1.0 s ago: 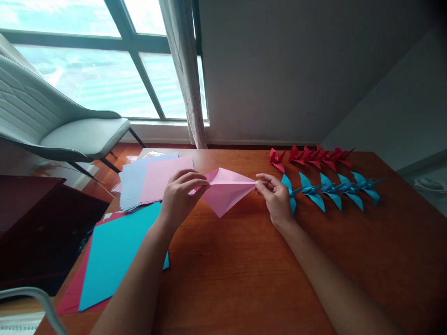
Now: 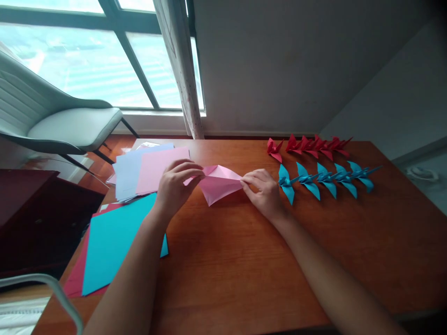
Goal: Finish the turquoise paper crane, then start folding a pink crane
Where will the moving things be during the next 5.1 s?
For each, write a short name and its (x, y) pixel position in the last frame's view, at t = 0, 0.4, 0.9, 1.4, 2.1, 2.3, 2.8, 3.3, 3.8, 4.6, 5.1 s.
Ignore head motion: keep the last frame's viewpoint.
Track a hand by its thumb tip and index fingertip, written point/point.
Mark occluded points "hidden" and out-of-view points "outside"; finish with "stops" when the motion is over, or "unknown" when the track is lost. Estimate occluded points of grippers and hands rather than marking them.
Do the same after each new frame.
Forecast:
pink origami paper: (219, 183) (217, 183) (224, 182) (225, 182) (227, 178) (227, 179) (226, 179) (226, 175) (229, 173) stops
left hand: (205, 176)/(207, 176) (201, 174)/(201, 175) (208, 176)/(210, 176) (204, 169)/(205, 166) (208, 180)/(213, 165) (213, 192)/(211, 160) (214, 183)/(209, 157) (214, 180)/(214, 170) (217, 180)/(214, 174) (214, 175)/(212, 171) (218, 178)/(216, 176)
right hand: (243, 182)/(238, 184) (251, 177)/(246, 179) (245, 177)/(246, 170) (250, 173)/(249, 174) (253, 170)/(252, 170) (253, 170)/(252, 171) (250, 172)/(251, 171) (248, 173)/(249, 173) (252, 174)/(250, 160) (247, 188)/(244, 162) (246, 181)/(243, 173)

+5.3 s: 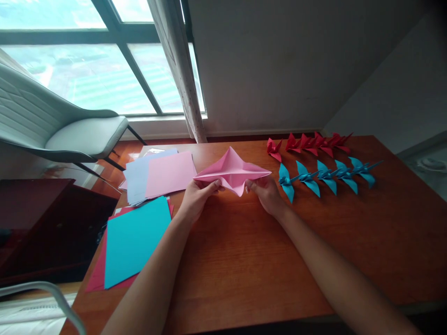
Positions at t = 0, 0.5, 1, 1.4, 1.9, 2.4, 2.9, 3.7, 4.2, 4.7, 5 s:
pink origami paper: (233, 172) (233, 172) (233, 171) (233, 172) (231, 169) (246, 175) (246, 175) (244, 173) (235, 184) stops
left hand: (222, 182)/(220, 180) (219, 179)/(219, 175) (221, 180)/(219, 175) (218, 179)/(217, 176) (219, 181)/(217, 174) (234, 190)/(233, 183) (232, 183)/(230, 180) (231, 182)/(229, 179) (216, 175)/(222, 169) (230, 193)/(230, 172) (233, 194)/(233, 179)
right hand: (245, 182)/(243, 176) (247, 176)/(246, 183) (245, 176)/(247, 184) (247, 178)/(247, 182) (252, 177)/(247, 166) (250, 174)/(254, 168) (250, 173)/(256, 163) (254, 173)/(258, 156) (244, 184)/(242, 172) (240, 190)/(239, 175) (239, 186)/(240, 177)

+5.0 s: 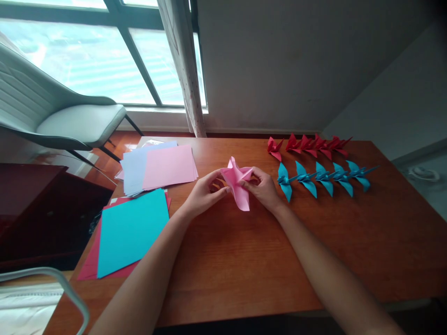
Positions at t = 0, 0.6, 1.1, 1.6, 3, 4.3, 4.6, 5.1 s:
left hand: (232, 190)/(232, 175) (227, 183)/(228, 181) (225, 181)/(224, 181) (230, 185)/(231, 184) (234, 187)/(229, 165) (230, 181)/(227, 181) (228, 179)/(218, 179) (230, 181)/(221, 180)
right hand: (238, 182)/(239, 173) (234, 188)/(236, 178) (233, 194)/(232, 176) (236, 185)/(235, 183) (244, 175)/(245, 167) (239, 182)/(241, 178) (239, 190)/(236, 180) (236, 188)/(243, 183)

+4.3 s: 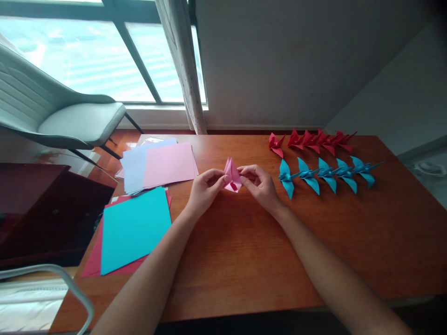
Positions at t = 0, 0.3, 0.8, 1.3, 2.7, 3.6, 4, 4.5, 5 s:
left hand: (231, 178)/(228, 179) (228, 177)/(218, 177) (230, 179)/(221, 178) (231, 185)/(237, 181) (231, 179)/(233, 181) (234, 184)/(235, 180) (231, 180)/(231, 178) (235, 182)/(234, 182) (236, 183)/(233, 182)

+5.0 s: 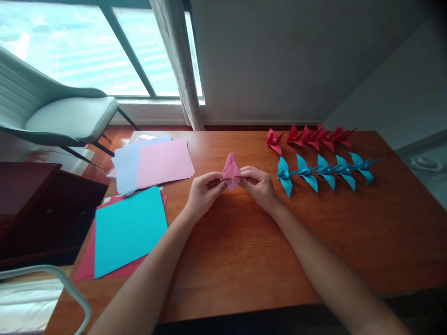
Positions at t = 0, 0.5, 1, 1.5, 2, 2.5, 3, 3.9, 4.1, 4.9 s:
pink origami paper: (231, 171) (231, 171) (228, 170) (224, 185) (228, 177) (234, 171) (228, 166) (229, 165) (230, 167) (229, 174)
left hand: (233, 183)/(230, 181) (231, 181)/(229, 179) (223, 178)/(223, 174) (227, 185)/(230, 183) (227, 182)/(228, 175) (233, 181)/(229, 173) (226, 176)/(226, 172) (227, 179)/(226, 175) (223, 181)/(226, 175) (220, 180)/(226, 176)
right hand: (234, 181)/(233, 180) (235, 181)/(235, 179) (241, 179)/(239, 159) (236, 193)/(232, 176) (237, 183)/(240, 173) (240, 173)/(245, 159) (240, 175)/(237, 170) (236, 179)/(236, 176) (237, 180)/(236, 177) (239, 180)/(241, 176)

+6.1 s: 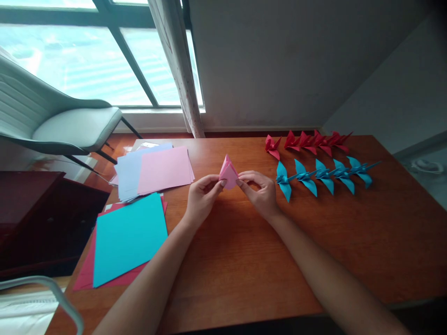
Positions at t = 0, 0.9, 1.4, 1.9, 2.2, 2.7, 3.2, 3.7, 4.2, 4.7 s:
pink origami paper: (228, 174) (231, 176) (233, 175) (239, 179) (233, 182) (225, 181) (229, 175) (229, 181) (227, 191) (232, 185)
left hand: (228, 182)/(226, 180) (233, 186)/(231, 185) (231, 185)/(228, 184) (233, 192)/(234, 176) (235, 194)/(237, 184) (233, 184)/(232, 188) (235, 188)/(230, 182) (235, 194)/(232, 189) (228, 194)/(229, 194) (224, 194)/(226, 196)
right hand: (237, 182)/(236, 182) (232, 186)/(234, 168) (232, 185)/(233, 183) (233, 188)/(233, 175) (231, 192)/(232, 169) (233, 186)/(231, 186) (238, 180)/(238, 181) (239, 184)/(237, 190) (231, 191)/(233, 189) (232, 189)/(235, 189)

